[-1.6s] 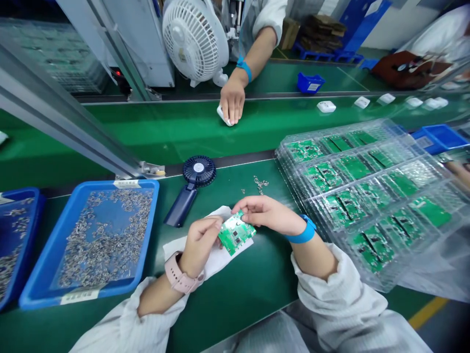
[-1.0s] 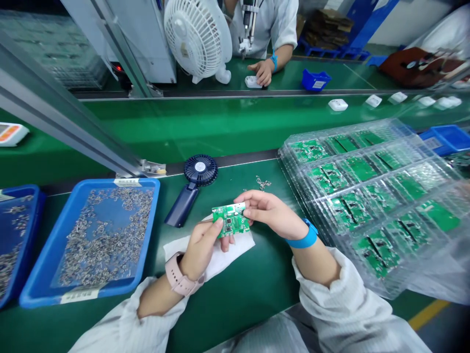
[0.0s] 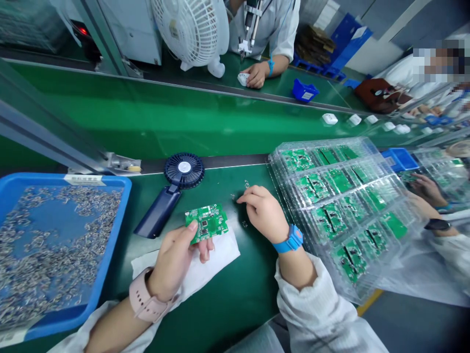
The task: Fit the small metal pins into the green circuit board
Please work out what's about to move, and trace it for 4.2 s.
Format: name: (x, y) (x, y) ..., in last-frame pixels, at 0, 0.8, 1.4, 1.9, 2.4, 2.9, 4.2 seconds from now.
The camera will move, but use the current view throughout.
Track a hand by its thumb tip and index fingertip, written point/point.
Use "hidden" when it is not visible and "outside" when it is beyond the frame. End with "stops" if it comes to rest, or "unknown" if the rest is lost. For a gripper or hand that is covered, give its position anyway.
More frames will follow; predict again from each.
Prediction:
small metal pin: hidden hidden hidden hidden hidden (241, 186) (229, 214)
right hand: (252, 199)/(237, 199) (267, 197)/(252, 186) (266, 187)/(251, 184) (267, 188)/(255, 179) (261, 190)/(246, 186) (244, 188)/(240, 184) (232, 213)/(233, 212)

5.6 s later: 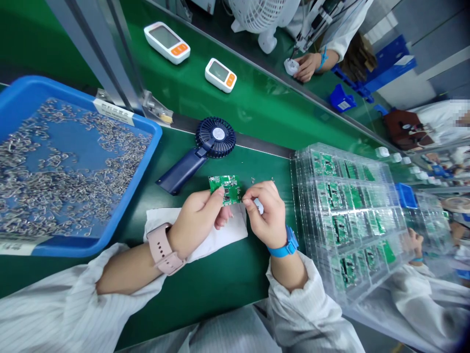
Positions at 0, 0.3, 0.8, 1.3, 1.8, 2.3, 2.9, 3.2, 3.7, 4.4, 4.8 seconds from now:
right hand: (247, 199)/(244, 202) (246, 199)/(243, 203) (277, 192)/(274, 188) (277, 200)/(274, 192) (302, 189)/(300, 186) (291, 191)/(288, 186) (293, 191)/(290, 189) (288, 191)/(281, 191) (262, 188)/(257, 190) (266, 185)/(261, 186) (265, 185)/(261, 187)

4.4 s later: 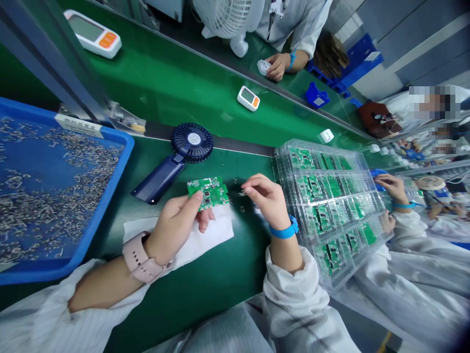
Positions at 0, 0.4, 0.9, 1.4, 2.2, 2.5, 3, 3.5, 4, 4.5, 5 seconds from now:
right hand: (245, 184)/(241, 186) (245, 184)/(242, 187) (246, 185)/(241, 186) (245, 183)/(242, 185) (349, 209)/(345, 202) (291, 204)/(288, 201) (263, 207)/(258, 203) (280, 207)/(273, 200) (274, 209)/(268, 206) (283, 217)/(277, 211) (247, 274)/(245, 273)

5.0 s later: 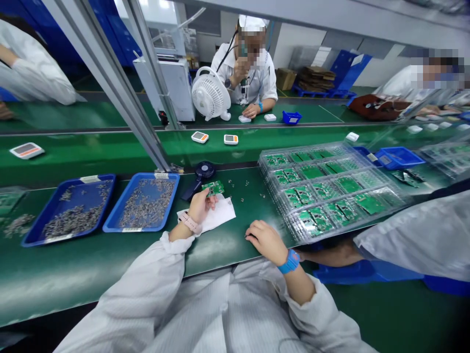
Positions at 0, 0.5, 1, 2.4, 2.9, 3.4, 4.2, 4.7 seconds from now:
right hand: (247, 236)/(246, 237) (258, 204)/(252, 203) (237, 194)/(234, 195) (236, 191)/(234, 192) (236, 192)/(225, 189) (234, 194)/(225, 192) (237, 189)/(233, 187) (219, 197)/(219, 199)

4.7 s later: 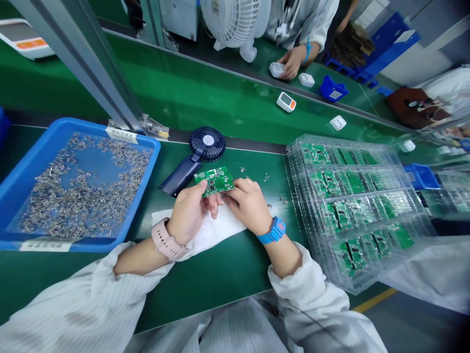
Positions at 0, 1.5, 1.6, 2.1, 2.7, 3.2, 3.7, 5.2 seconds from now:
green circuit board: (214, 181) (214, 183) (216, 183) (221, 187) (223, 190) (224, 191) (224, 192) (365, 208)
small metal pin: hidden (231, 186) (236, 185) (244, 189) (240, 196) (240, 198) (239, 199) hidden
left hand: (208, 180)/(213, 208) (211, 182)/(214, 208) (211, 183)/(215, 208) (216, 186)/(220, 214) (221, 189)/(224, 213) (223, 189)/(225, 213) (222, 190)/(225, 213) (225, 193)/(230, 220)
right hand: (225, 196)/(224, 197) (235, 189)/(233, 188) (240, 188)/(236, 189) (252, 194)/(245, 194) (248, 199)/(241, 199) (247, 199)/(243, 202) (246, 201)/(241, 205) (369, 217)/(367, 218)

